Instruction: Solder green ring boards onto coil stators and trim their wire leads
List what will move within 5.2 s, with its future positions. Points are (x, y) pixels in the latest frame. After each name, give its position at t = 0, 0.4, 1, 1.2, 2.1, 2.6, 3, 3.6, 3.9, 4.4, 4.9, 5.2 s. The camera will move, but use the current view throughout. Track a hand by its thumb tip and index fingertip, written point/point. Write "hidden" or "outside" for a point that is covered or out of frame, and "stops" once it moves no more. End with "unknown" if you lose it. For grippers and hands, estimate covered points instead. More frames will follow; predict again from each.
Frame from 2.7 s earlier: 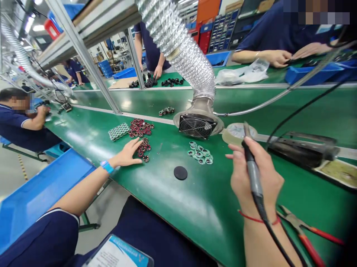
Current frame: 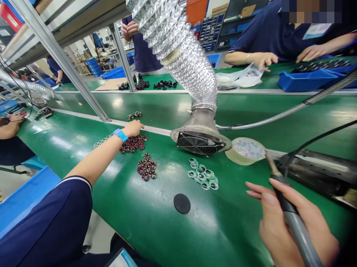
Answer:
soldering iron: (288, 206) (288, 226) (210, 236) (207, 233) (217, 240) (203, 234) (199, 233) (190, 204) (198, 209) (220, 218) (230, 222) (209, 216)
copper coil stator: hidden hidden (160, 177) (164, 180) (188, 224) (182, 222) (179, 218) (182, 202) (185, 204) stops
green ring board: hidden hidden hidden hidden hidden hidden hidden hidden hidden (190, 179) (204, 209) (186, 209)
left hand: (144, 132)/(143, 129) (145, 154)/(146, 154) (159, 179)/(160, 179) (161, 182)/(163, 182) (188, 233)/(178, 225) (175, 194)/(169, 196) (170, 194)/(166, 198) (171, 188)/(172, 188) (184, 174)/(185, 172) (187, 180)/(186, 182) (181, 212)/(192, 199) (183, 205)/(186, 200)
right hand: (260, 190)/(266, 178) (257, 195)/(266, 177) (192, 224)/(190, 206) (190, 219)/(189, 202) (189, 232)/(203, 217) (182, 226)/(186, 208) (181, 224)/(184, 206) (174, 208)/(179, 190) (180, 213)/(187, 192) (199, 209)/(209, 195) (200, 214)/(217, 198) (186, 217)/(197, 198)

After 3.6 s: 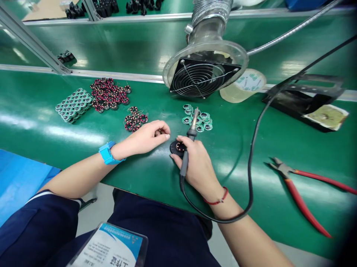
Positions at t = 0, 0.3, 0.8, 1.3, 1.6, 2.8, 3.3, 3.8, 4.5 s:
soldering iron: (188, 147) (198, 149) (223, 150) (235, 150) (213, 151) (205, 148) (209, 151) (219, 158) (217, 162)
green ring board: hidden hidden (188, 124) (206, 147) (188, 152) (183, 148) stops
left hand: (168, 136)/(169, 136) (180, 121)/(181, 119) (185, 125)/(184, 127) (181, 156)/(191, 142) (181, 150)/(183, 145) (180, 146)/(182, 148) (179, 145)/(181, 149) (177, 145)/(178, 148) (177, 144)/(177, 148)
right hand: (172, 155)/(176, 138) (179, 156)/(186, 136) (200, 148)/(213, 132) (201, 152)/(224, 132) (187, 158)/(201, 138) (186, 150)/(194, 133) (188, 154)/(195, 137) (202, 154)/(213, 135) (230, 163)/(222, 152)

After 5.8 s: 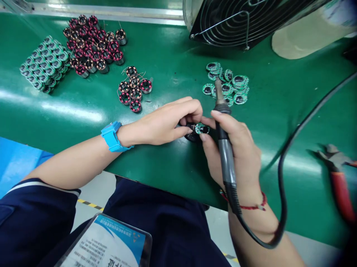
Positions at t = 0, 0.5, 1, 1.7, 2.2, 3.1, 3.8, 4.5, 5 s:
soldering iron: (224, 141) (225, 146) (226, 146) (277, 148) (276, 157) (296, 150) (225, 135) (225, 149) (241, 154)
left hand: (184, 127)/(194, 128) (195, 127)/(195, 130) (192, 124)/(194, 128) (187, 122)/(190, 128) (187, 122)/(189, 129) (187, 122)/(189, 128) (186, 131)/(189, 131) (196, 127)/(197, 132) (189, 123)/(193, 130)
right hand: (201, 136)/(211, 109) (204, 142)/(209, 119) (206, 143)/(213, 118) (245, 144)/(270, 120) (282, 148)/(260, 135) (256, 143)/(306, 113) (194, 137)/(208, 111) (204, 141)/(207, 120) (215, 140)/(227, 116)

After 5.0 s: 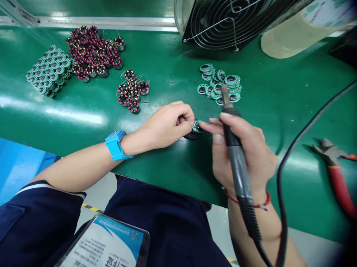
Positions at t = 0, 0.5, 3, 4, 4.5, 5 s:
soldering iron: (234, 148) (268, 152) (280, 142) (245, 140) (250, 141) (225, 135)
copper coil stator: (194, 131) (196, 131) (194, 131) (191, 123) (201, 123) (199, 128)
green ring board: (197, 126) (199, 126) (198, 127) (209, 127) (211, 131) (202, 127)
left hand: (186, 122)/(189, 129) (183, 123)/(186, 129) (184, 123)/(186, 129) (195, 128)/(198, 127) (205, 123)/(217, 118) (202, 126)/(212, 123)
right hand: (210, 137)/(218, 113) (256, 149)/(244, 121) (247, 144)/(285, 118) (202, 138)/(230, 112) (203, 141)/(228, 121) (196, 138)/(210, 113)

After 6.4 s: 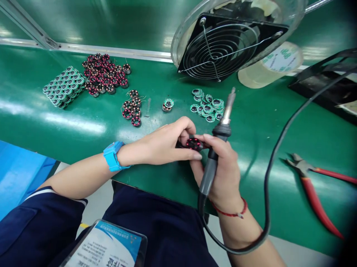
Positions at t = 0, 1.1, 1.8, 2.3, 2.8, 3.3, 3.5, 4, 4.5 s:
soldering iron: (216, 150) (223, 147) (205, 149) (235, 148) (238, 150) (242, 145) (215, 149) (208, 147) (213, 147)
red coil stator: (194, 144) (204, 141) (191, 141) (191, 141) (191, 140) (191, 140) (186, 139) stops
green ring board: hidden hidden hidden hidden (212, 140) (212, 139) (193, 143) stops
left hand: (199, 154)/(193, 140) (193, 130)/(182, 136) (169, 111)/(175, 108) (193, 108)/(199, 103) (212, 134)/(207, 133) (187, 143)/(192, 138) (185, 141)/(192, 135) (183, 136)/(185, 140) (188, 136)/(189, 139)
right hand: (191, 152)/(202, 134) (194, 148)/(214, 127) (188, 146)/(191, 130) (211, 145)/(224, 127) (200, 148)/(233, 128) (204, 148)/(232, 126) (192, 150)/(202, 130) (191, 147)/(192, 129) (190, 149)/(201, 127)

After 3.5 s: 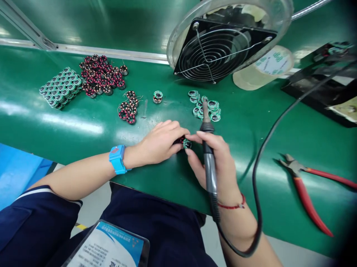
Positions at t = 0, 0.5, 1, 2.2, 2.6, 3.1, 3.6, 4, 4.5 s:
soldering iron: (209, 150) (202, 148) (207, 148) hidden (229, 165) (227, 163) (223, 156) (203, 151) (238, 165)
left hand: (180, 142)/(187, 136) (179, 136)/(180, 141) (183, 137)/(184, 140) (179, 136)/(181, 140) stops
right hand: (187, 151)/(196, 131) (187, 148)/(187, 130) (185, 150)/(195, 129) unknown

